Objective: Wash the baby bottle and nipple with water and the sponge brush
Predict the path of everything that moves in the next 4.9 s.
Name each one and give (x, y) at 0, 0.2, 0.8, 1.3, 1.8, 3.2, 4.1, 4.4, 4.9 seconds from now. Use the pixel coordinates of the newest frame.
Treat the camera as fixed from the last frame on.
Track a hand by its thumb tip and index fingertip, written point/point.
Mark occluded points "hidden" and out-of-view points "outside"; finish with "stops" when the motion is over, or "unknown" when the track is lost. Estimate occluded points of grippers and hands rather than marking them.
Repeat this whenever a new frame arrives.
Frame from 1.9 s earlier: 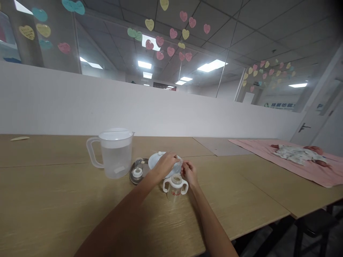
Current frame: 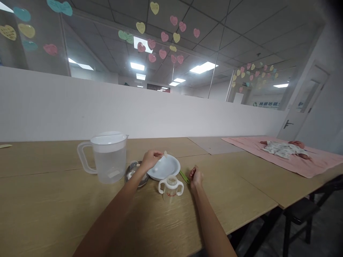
clear nipple with straw: (164, 153) (162, 161) (165, 167) (171, 149) (179, 164) (173, 181) (173, 181) (173, 181) (178, 176)
white screw collar ring: (131, 175) (131, 175) (131, 175) hidden hidden (165, 156) (191, 171) (187, 164) (177, 178)
thin wire straw brush: (190, 171) (190, 171) (175, 166) (164, 167) stops
left hand: (161, 156)/(163, 155) (160, 162)/(164, 161) (164, 169)/(166, 169) (172, 153)/(173, 151) (177, 168)/(179, 168) (162, 155)/(159, 157) (191, 179)/(188, 182) (171, 170)/(173, 167) (171, 194)/(168, 175)
right hand: (196, 164)/(195, 171) (194, 164)/(193, 170) (183, 165)/(183, 173) (181, 166)/(180, 173) (181, 167)/(180, 173) (183, 164)/(190, 157) (185, 173)/(188, 165) (182, 163)/(186, 162) (171, 179)/(174, 177)

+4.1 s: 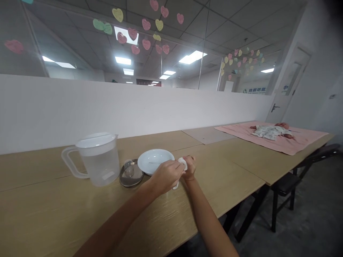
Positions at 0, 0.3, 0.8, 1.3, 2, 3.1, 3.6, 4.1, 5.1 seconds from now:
baby bottle with white handles: (174, 186) (174, 186) (159, 184) (156, 188) (156, 183) (157, 186) stops
clear nipple with straw: (166, 175) (166, 175) (170, 171) (167, 169) (163, 168) (164, 172) (164, 172) (165, 170) (162, 169)
white screw collar ring: (183, 164) (179, 158) (169, 173) (166, 174) (163, 172) (164, 175) (161, 176) stops
left hand: (183, 172)/(180, 175) (162, 166)/(165, 162) (166, 188)/(162, 171) (163, 190)/(161, 173) (162, 188)/(160, 174) (166, 189)/(159, 173) (164, 189)/(161, 173) (165, 187)/(162, 171) (163, 186)/(159, 170)
right hand: (178, 166)/(181, 158) (175, 157)/(179, 155) (164, 174)/(167, 171) (160, 176)/(165, 174) (160, 176)/(163, 170) (175, 173)/(168, 173) (167, 180)/(164, 177) (171, 171)/(165, 170) (167, 176)/(163, 168)

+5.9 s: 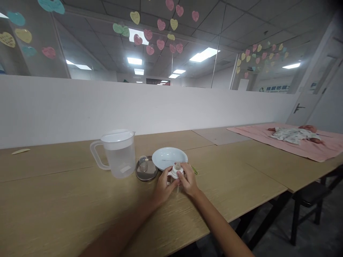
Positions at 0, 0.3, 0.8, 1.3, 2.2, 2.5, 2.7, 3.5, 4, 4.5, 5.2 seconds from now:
clear dome bottle cap: (144, 163) (144, 163) (144, 163) (144, 163) (148, 155) (170, 164) (174, 166) (177, 167) stops
left hand: (178, 179)/(175, 168) (178, 178)/(175, 170) (178, 180)/(176, 170) (148, 164)/(146, 155) (151, 156)/(144, 148) (173, 167)/(170, 156) (177, 170)/(174, 157) (179, 172)/(176, 161) (179, 174)/(176, 161) (179, 182)/(173, 164) (180, 182)/(174, 164)
right hand: (178, 172)/(175, 166) (174, 172)/(178, 167) (174, 172)/(177, 167) (174, 172)/(178, 167) (173, 172)/(179, 162) stops

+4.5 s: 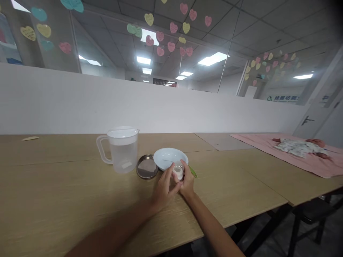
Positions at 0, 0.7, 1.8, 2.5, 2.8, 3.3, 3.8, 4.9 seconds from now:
clear dome bottle cap: (178, 168) (178, 169) (178, 169) (178, 169) (177, 168) (181, 170) (180, 167) (184, 161)
right hand: (175, 173)/(181, 161) (175, 173)/(181, 161) (174, 173)/(180, 161) (174, 173)/(180, 161) (180, 173)/(182, 160) (178, 174)/(179, 164) (178, 171)/(178, 161) (179, 164)/(182, 155)

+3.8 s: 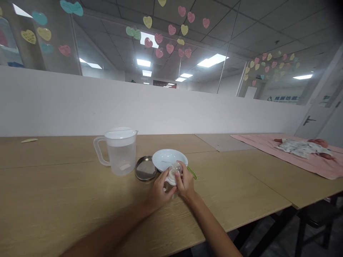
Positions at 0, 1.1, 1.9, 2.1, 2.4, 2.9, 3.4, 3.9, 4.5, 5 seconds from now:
clear nipple with straw: (174, 171) (173, 169) (174, 170) (174, 171) (171, 168) (172, 168) (173, 169) (174, 169) (178, 158) (178, 155)
white screw collar ring: (173, 176) (172, 173) (173, 174) (173, 174) (171, 172) (172, 172) (173, 172) (174, 173) (177, 162) (177, 159)
clear dome bottle cap: (176, 168) (182, 162) (166, 161) stops
right hand: (177, 173)/(177, 162) (178, 166)/(181, 156) (180, 167)/(176, 166) (181, 167)/(176, 169) (169, 176)/(171, 170) (179, 171)/(175, 163) (183, 169)/(181, 159) (184, 170)/(181, 161) (175, 167)/(177, 157) (175, 164)/(176, 153)

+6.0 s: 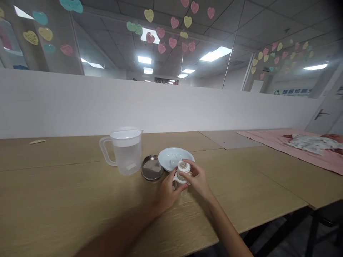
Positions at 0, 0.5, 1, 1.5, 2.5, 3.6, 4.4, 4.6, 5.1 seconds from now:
clear nipple with straw: (183, 164) (199, 139) (189, 145) (183, 153) (183, 156) (181, 159) (181, 160) (181, 161) (184, 161)
white screw collar ring: (184, 167) (197, 142) (189, 148) (183, 155) (184, 158) (184, 158) (184, 161) stops
left hand: (186, 185)/(180, 168) (185, 184)/(178, 167) (184, 184)/(178, 168) (185, 183)/(179, 168) (186, 185)/(181, 170) (186, 183)/(183, 170) (139, 144)/(124, 137) (138, 145)/(113, 142) (140, 149)/(109, 147)
right hand: (181, 173)/(182, 161) (192, 147)/(200, 136) (185, 151)/(191, 146) (181, 160)/(181, 151) (180, 161)/(183, 156) (188, 165)/(176, 156) (185, 166)/(180, 160) (185, 166)/(179, 161) (187, 162)/(181, 160)

